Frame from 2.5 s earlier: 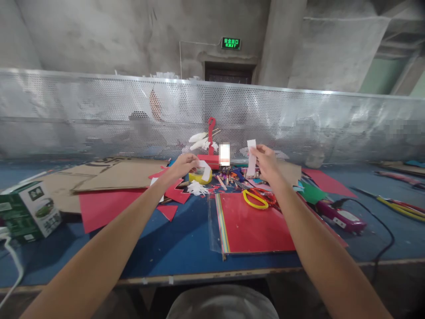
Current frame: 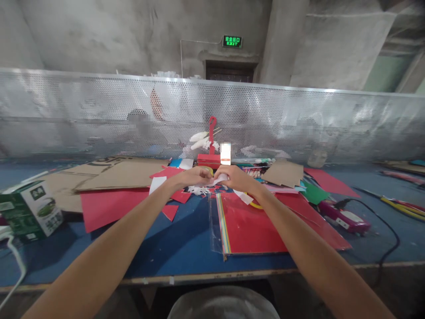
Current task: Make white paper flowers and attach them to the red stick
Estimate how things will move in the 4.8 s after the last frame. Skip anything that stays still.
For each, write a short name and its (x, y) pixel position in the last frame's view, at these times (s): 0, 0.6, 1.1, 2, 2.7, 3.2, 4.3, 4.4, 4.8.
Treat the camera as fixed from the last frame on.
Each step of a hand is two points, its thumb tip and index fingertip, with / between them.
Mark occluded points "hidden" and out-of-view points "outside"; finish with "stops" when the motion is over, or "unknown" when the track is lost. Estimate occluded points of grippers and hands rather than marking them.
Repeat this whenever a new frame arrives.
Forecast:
short white paper strip: (220, 179) (222, 174) (222, 172) (218, 175) (211, 176) (212, 177) stops
left hand: (215, 183)/(211, 185) (215, 183)/(214, 184) (218, 181)/(217, 178) (217, 176)/(219, 175) (215, 170)/(214, 167) (211, 170)/(213, 169) (213, 167)/(216, 166) stops
right hand: (221, 182)/(215, 181) (218, 174)/(218, 174) (221, 167)/(222, 169) (219, 175)/(218, 172) (216, 179)/(213, 173) (216, 176)/(214, 177) (219, 180)/(214, 181) (218, 179)/(215, 181) (215, 177)/(219, 179)

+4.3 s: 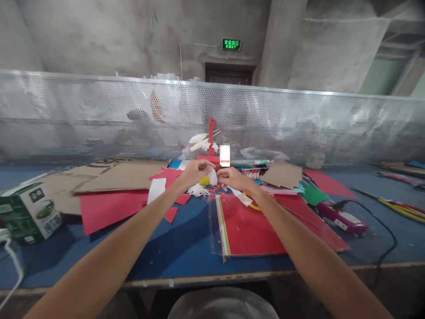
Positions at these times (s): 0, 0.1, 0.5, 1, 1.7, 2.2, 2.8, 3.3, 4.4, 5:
left hand: (212, 169)/(215, 168) (212, 169)/(215, 168) (214, 171)/(216, 170) (208, 176)/(215, 174) (211, 177)/(215, 178) (213, 178)/(211, 181) (215, 180)/(211, 182) (213, 182)/(213, 182) (212, 179)/(214, 181) (211, 177)/(214, 179)

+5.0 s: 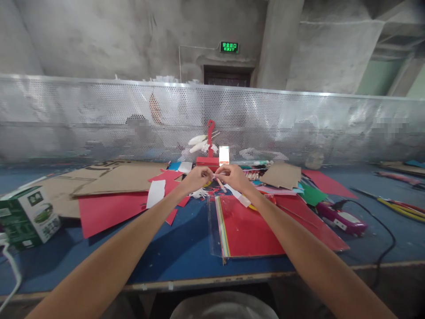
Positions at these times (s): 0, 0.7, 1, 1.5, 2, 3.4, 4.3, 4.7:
right hand: (215, 175)/(216, 176) (216, 172)/(222, 183) (216, 175)/(215, 177) (218, 172)/(220, 181) (215, 176)/(215, 175) (218, 173)/(218, 176) (217, 173)/(217, 172) (219, 168)/(222, 179)

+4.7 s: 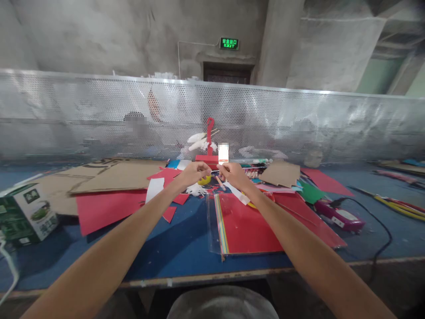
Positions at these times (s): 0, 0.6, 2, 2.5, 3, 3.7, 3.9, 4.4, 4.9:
long white paper strip: (238, 194) (238, 194) (238, 194) (238, 194) (238, 194) (236, 187) (220, 175) (216, 181) (216, 176)
left hand: (213, 172)/(210, 175) (211, 176)/(211, 179) (206, 177)/(207, 177) (221, 193)/(224, 191) (214, 191)/(217, 189) (212, 187)/(214, 188) (215, 180)/(215, 172) (215, 177)/(213, 168) (216, 175)/(213, 166)
right hand: (218, 166)/(221, 177) (215, 170)/(225, 185) unknown

